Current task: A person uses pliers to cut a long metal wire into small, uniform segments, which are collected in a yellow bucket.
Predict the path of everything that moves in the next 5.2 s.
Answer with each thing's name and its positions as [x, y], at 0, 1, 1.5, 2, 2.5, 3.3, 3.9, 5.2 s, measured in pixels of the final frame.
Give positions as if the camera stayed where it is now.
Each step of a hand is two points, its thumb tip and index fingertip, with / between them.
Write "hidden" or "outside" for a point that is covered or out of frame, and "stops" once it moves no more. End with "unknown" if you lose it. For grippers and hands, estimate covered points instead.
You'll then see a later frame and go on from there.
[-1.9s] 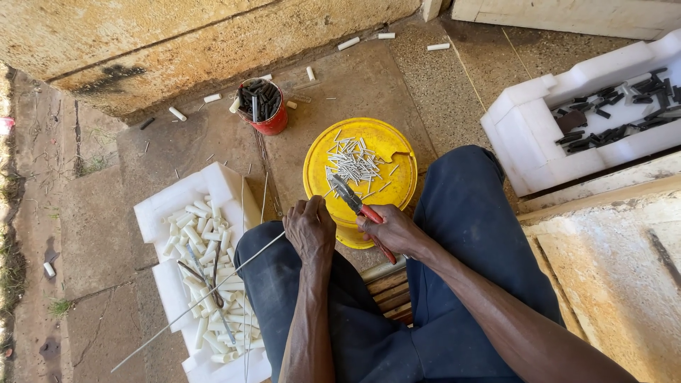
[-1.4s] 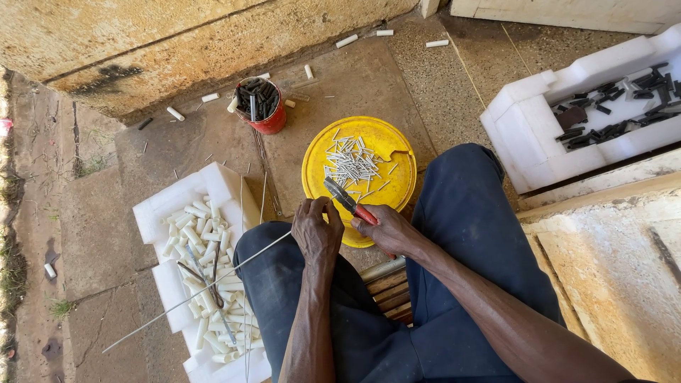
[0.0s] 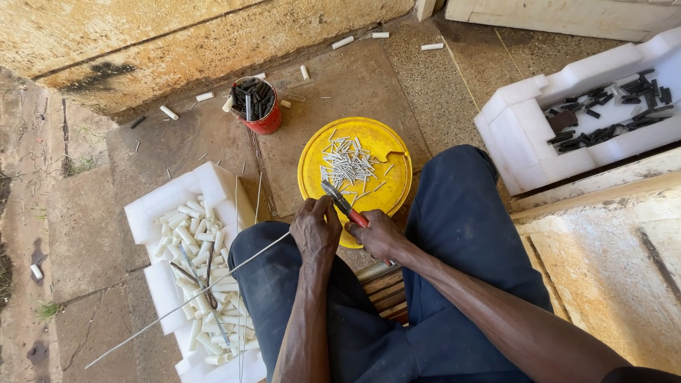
long metal wire: [209, 287] [228, 280] [209, 295] [220, 291] [213, 292] [221, 282] [218, 282] [227, 278]
left hand: [327, 200]/[331, 201] [320, 193]/[321, 197] [318, 199]/[319, 200] [309, 202]/[310, 200] [318, 199]/[320, 201] [326, 200]/[328, 203] [325, 202]/[329, 203] [317, 199]/[320, 200]
right hand: [350, 226]/[354, 232] [358, 221]/[345, 236] [360, 225]/[359, 226] [351, 205]/[346, 211] [346, 229]/[346, 233] [348, 225]/[349, 227] [343, 225]/[351, 232] [365, 228]/[364, 236]

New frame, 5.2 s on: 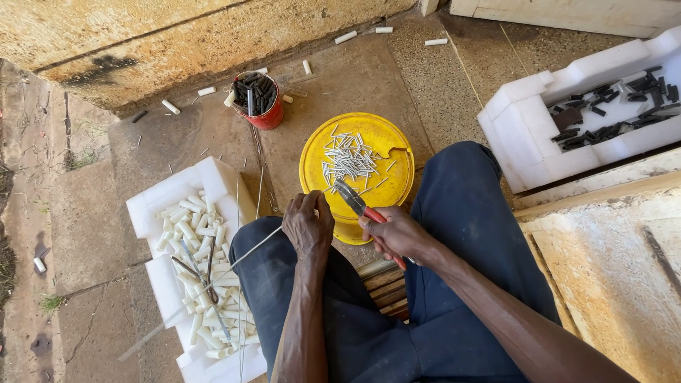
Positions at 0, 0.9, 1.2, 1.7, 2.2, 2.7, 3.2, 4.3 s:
red-handled pliers: [367, 215] [365, 208] [359, 204] [354, 219] stops
long metal wire: [227, 272] [220, 293] [225, 290] [221, 287] [229, 277] stops
right hand: [366, 224]/[365, 232] [361, 211]/[357, 212] [356, 201]/[349, 206] [345, 225]/[343, 223] [354, 225]/[356, 223] [349, 222]/[351, 227] [346, 221]/[351, 224] [352, 229]/[350, 228]

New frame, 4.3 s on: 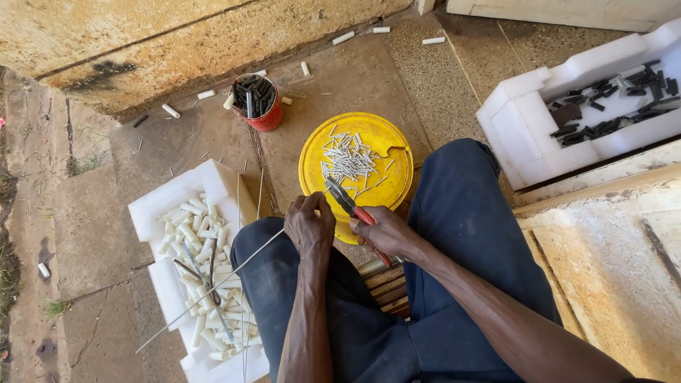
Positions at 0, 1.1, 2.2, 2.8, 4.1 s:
red-handled pliers: [356, 214] [355, 228] [365, 216] [372, 203] [360, 210]
long metal wire: [234, 271] [241, 269] [241, 279] [231, 288] [242, 268]
right hand: [352, 227]/[350, 226] [352, 224]/[348, 235] [366, 228]/[361, 228] [370, 218]/[367, 207] [351, 221]/[351, 221]

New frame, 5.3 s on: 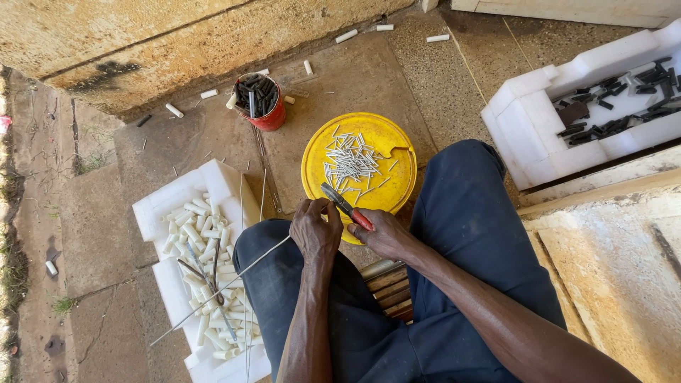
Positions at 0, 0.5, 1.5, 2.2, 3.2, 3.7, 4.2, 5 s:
red-handled pliers: [354, 216] [355, 218] [372, 216] [366, 213] [355, 225] [360, 219] stops
long metal wire: [239, 276] [239, 276] [245, 274] [243, 272] [247, 274] [252, 270] [252, 266] [253, 263]
right hand: [349, 224]/[355, 228] [351, 230]/[356, 235] [369, 228]/[371, 232] [367, 231]/[364, 215] [348, 235]/[347, 231] [353, 229]/[353, 231] [351, 226]/[354, 230] [355, 232]/[359, 237]

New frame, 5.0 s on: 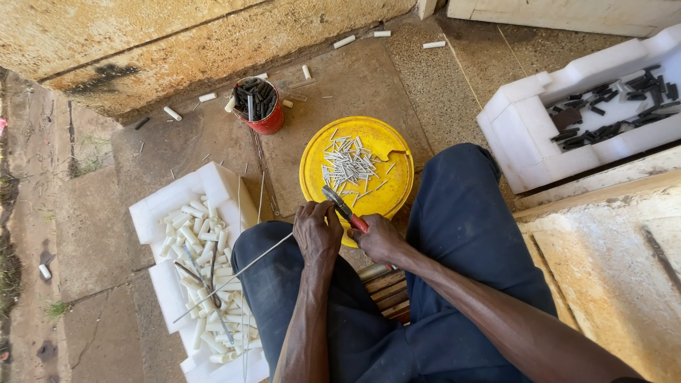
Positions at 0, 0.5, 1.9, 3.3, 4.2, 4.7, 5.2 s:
left hand: [329, 204]/[331, 205] [321, 201]/[324, 201] [311, 204]/[314, 202] [326, 203]/[329, 203] stops
right hand: [353, 233]/[357, 238] [360, 229]/[355, 228] [350, 208]/[348, 215] [348, 226]/[349, 229] [347, 234]/[351, 233] [347, 230]/[356, 238] [345, 228]/[357, 238]

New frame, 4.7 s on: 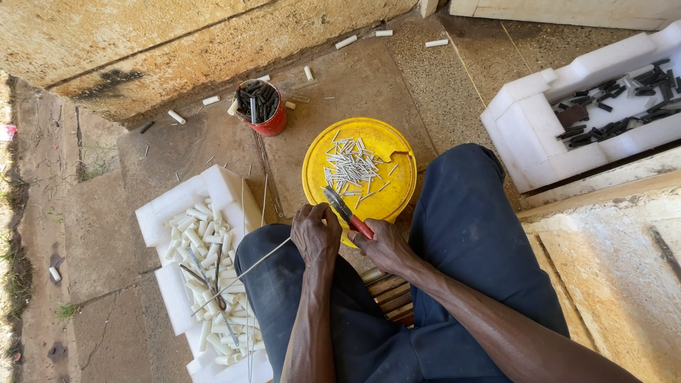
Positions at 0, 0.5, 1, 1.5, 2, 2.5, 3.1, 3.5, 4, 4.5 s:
red-handled pliers: [353, 222] [351, 222] [351, 223] [350, 222] [363, 222] [358, 231] [362, 228] [367, 212] [352, 225] [354, 222]
left hand: [325, 208]/[329, 208] [326, 209]/[329, 208] [326, 210]/[330, 210] [324, 209]/[327, 208] [321, 207]/[323, 206] [322, 201]/[322, 202] [321, 200]/[320, 202] [311, 203]/[310, 204] [314, 202]/[315, 202] [315, 203]/[316, 202]
right hand: [348, 232]/[357, 240] [346, 231]/[358, 241] [345, 240]/[354, 226] [347, 238]/[347, 235] [363, 234]/[358, 223] [359, 231]/[352, 240] [360, 232]/[358, 235] [360, 218]/[359, 218] [350, 230]/[348, 222] [353, 235]/[351, 220]

